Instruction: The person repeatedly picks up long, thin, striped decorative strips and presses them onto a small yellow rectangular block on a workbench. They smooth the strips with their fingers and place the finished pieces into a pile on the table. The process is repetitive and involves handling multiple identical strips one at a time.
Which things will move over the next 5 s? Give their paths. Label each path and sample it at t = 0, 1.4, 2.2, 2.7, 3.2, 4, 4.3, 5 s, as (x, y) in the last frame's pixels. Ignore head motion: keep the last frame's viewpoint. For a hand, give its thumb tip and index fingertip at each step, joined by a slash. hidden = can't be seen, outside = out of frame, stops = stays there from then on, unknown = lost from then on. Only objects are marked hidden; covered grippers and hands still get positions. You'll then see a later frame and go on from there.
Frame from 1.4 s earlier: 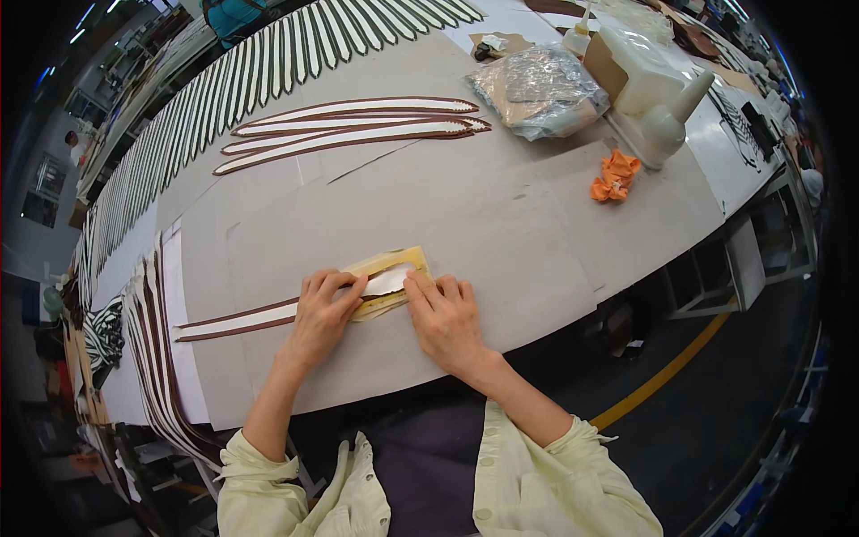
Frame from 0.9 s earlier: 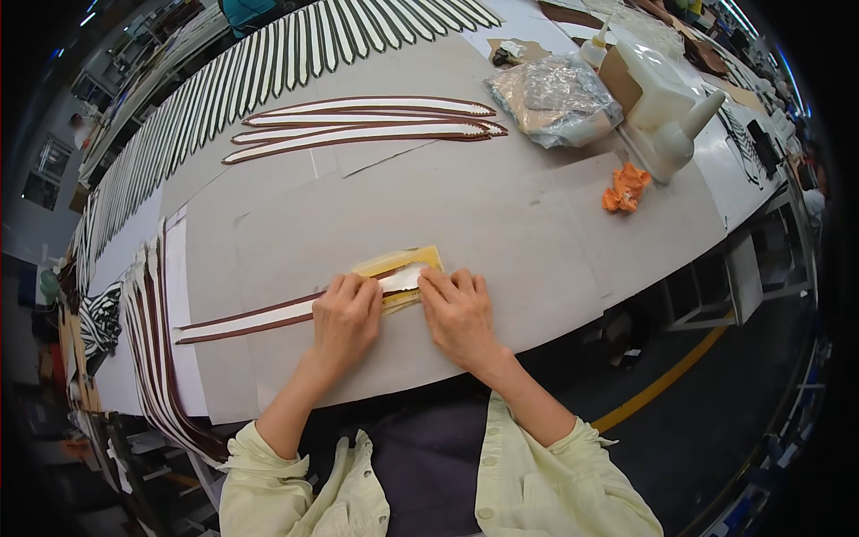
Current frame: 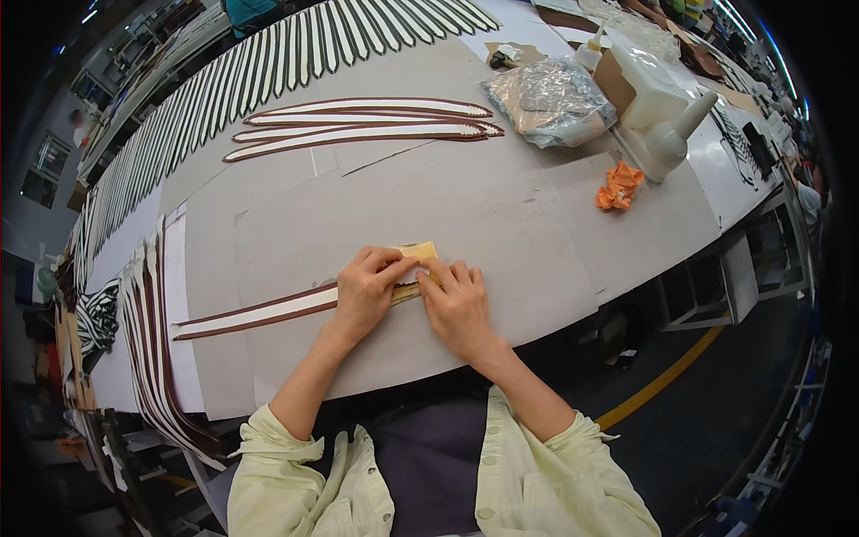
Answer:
left hand: (395, 274)/(411, 258) (381, 295)/(397, 264) (385, 300)/(393, 267) (361, 313)/(368, 283) (378, 323)/(391, 284) (393, 321)/(401, 283) (395, 319)/(404, 282) (397, 314)/(413, 277)
right hand: (424, 292)/(423, 274) (427, 300)/(421, 278) (419, 301)/(413, 282) (420, 290)/(419, 281) (410, 275)/(414, 273) (416, 273)/(421, 267) stops

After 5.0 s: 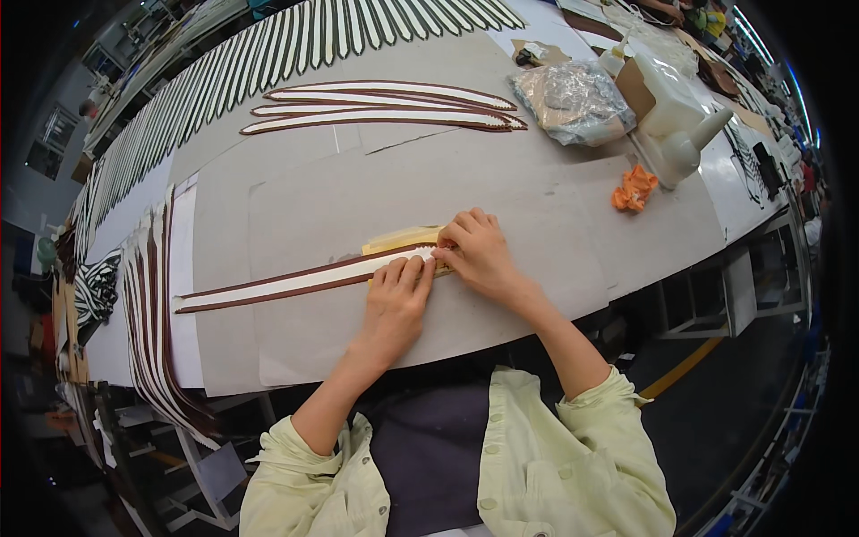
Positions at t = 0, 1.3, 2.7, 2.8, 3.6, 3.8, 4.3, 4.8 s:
white strip with brown edges: (309, 281) (313, 279) (300, 285) (300, 282) (294, 286) (263, 293) (294, 202) (240, 258)
left hand: (412, 295)/(431, 258) (416, 286)/(441, 252) (410, 290)/(420, 254) (409, 289)/(420, 253) (405, 271)/(416, 244) (367, 265)/(367, 237) (294, 183)/(281, 184) unknown
right hand: (437, 252)/(444, 246) (467, 257)/(455, 245) (453, 286)/(442, 257) (452, 286)/(441, 258) (423, 278)/(420, 250) (423, 277)/(421, 251) (382, 278)/(403, 220) (375, 266)/(376, 259)

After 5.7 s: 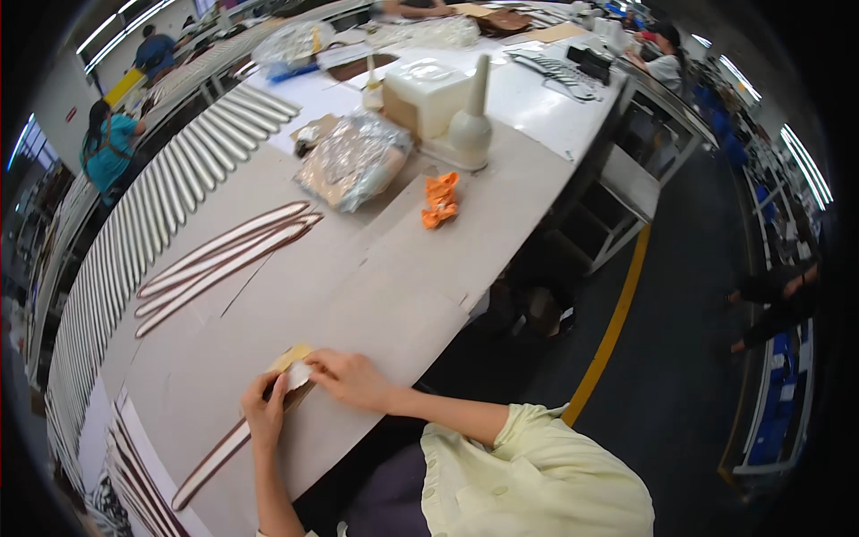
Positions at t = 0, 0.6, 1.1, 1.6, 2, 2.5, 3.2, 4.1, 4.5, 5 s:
white strip with brown edges: (231, 444) (236, 433) (237, 428) (238, 427) (232, 431) (235, 441) stops
left hand: (283, 376)/(280, 374) (290, 372)/(283, 369) (291, 371)/(284, 367) (293, 374)/(284, 367) (295, 393)/(280, 373) (294, 390)/(281, 372) (282, 406)/(276, 388) (299, 364)/(297, 358) (298, 369)/(299, 356) (295, 380)/(299, 359)
right hand: (312, 371)/(310, 365) (350, 383)/(351, 381) (333, 395)/(312, 370) (334, 396)/(313, 371) (332, 393)/(314, 370) (334, 390)/(315, 367) (332, 385)/(315, 367) (327, 383)/(314, 370) (330, 383)/(317, 369) (334, 386)/(316, 366)

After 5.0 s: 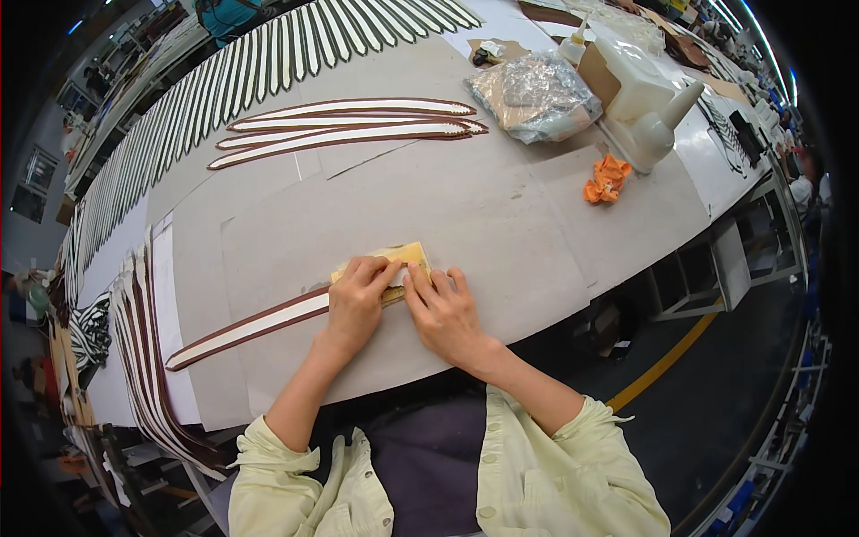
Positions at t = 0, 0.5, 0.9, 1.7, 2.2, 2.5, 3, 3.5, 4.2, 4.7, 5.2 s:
left hand: (380, 281)/(398, 261) (375, 287)/(390, 264) (370, 294)/(387, 265) (369, 298)/(386, 269) (369, 300)/(388, 267) (373, 299)/(389, 267) (373, 299)/(392, 268) (368, 330)/(381, 293) (379, 324)/(392, 284) (382, 324)/(394, 284) (384, 323)/(399, 283)
right hand: (420, 304)/(412, 276) (416, 307)/(410, 278) (413, 303)/(408, 282) (408, 304)/(403, 285) (417, 301)/(411, 276) (418, 301)/(411, 276) (417, 302)/(410, 276) (411, 289)/(410, 279) (407, 277)/(410, 275) (407, 275)/(412, 271) (405, 270)/(410, 266)

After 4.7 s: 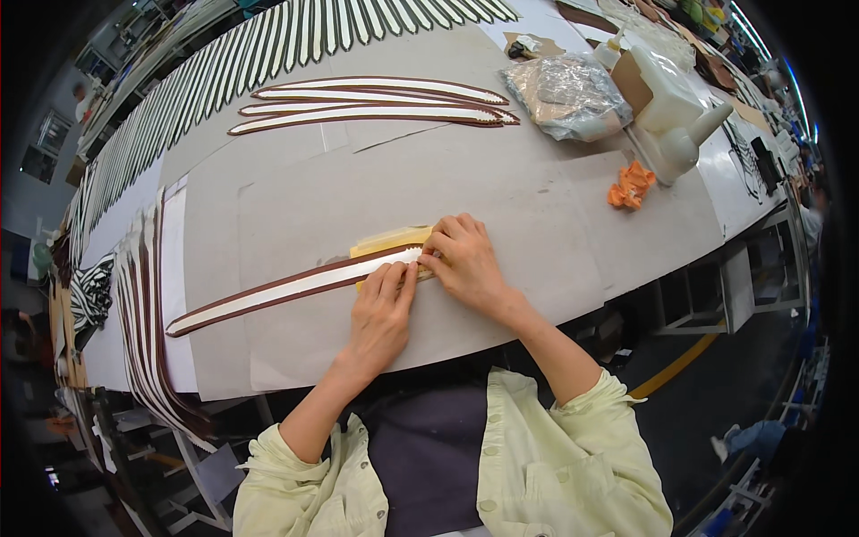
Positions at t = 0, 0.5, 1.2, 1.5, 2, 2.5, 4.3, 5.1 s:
white strip with brown edges: (295, 287) (297, 286) (300, 286) (300, 285) (300, 288) (299, 281) (236, 261) (307, 130)
left hand: (396, 305)/(413, 265) (398, 304)/(418, 264) (408, 295)/(424, 257) (408, 295)/(426, 258) (405, 294)/(421, 259) (393, 298)/(408, 263) (128, 251)/(125, 249) (172, 163)/(186, 151)
right hand: (426, 256)/(432, 253) (425, 251)/(431, 247) (461, 261)/(447, 244) (463, 280)/(440, 251) (436, 284)/(432, 259) (421, 289)/(420, 263) (374, 270)/(366, 268) (466, 114)/(458, 121)

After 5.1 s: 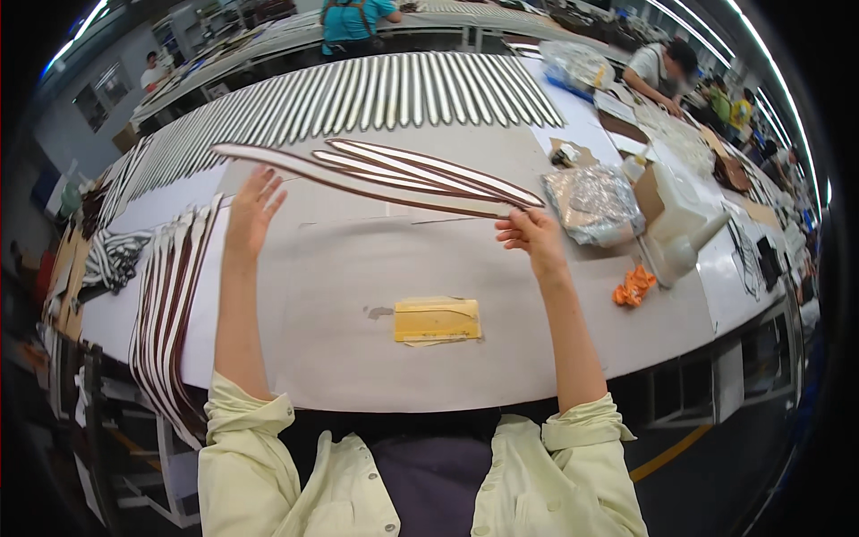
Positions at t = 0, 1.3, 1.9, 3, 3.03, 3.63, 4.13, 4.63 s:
white strip with brown edges: (376, 191) (417, 193) stops
white strip with brown edges: (185, 306) (189, 293) (303, 322) (323, 315) (323, 315) (369, 317) (384, 313) (388, 308)
left hand: (259, 177)/(271, 171) (207, 279)/(206, 274) (288, 342)/(289, 329) (383, 311)/(382, 277) (412, 314)/(410, 287) (442, 311)/(437, 305) stops
right hand: (515, 213)/(507, 218) (524, 321)/(517, 323) (383, 355)/(375, 334) (399, 316)/(398, 310) (403, 315)/(401, 309) (471, 358)/(471, 337) (453, 355)/(461, 329) (454, 355)/(461, 330)

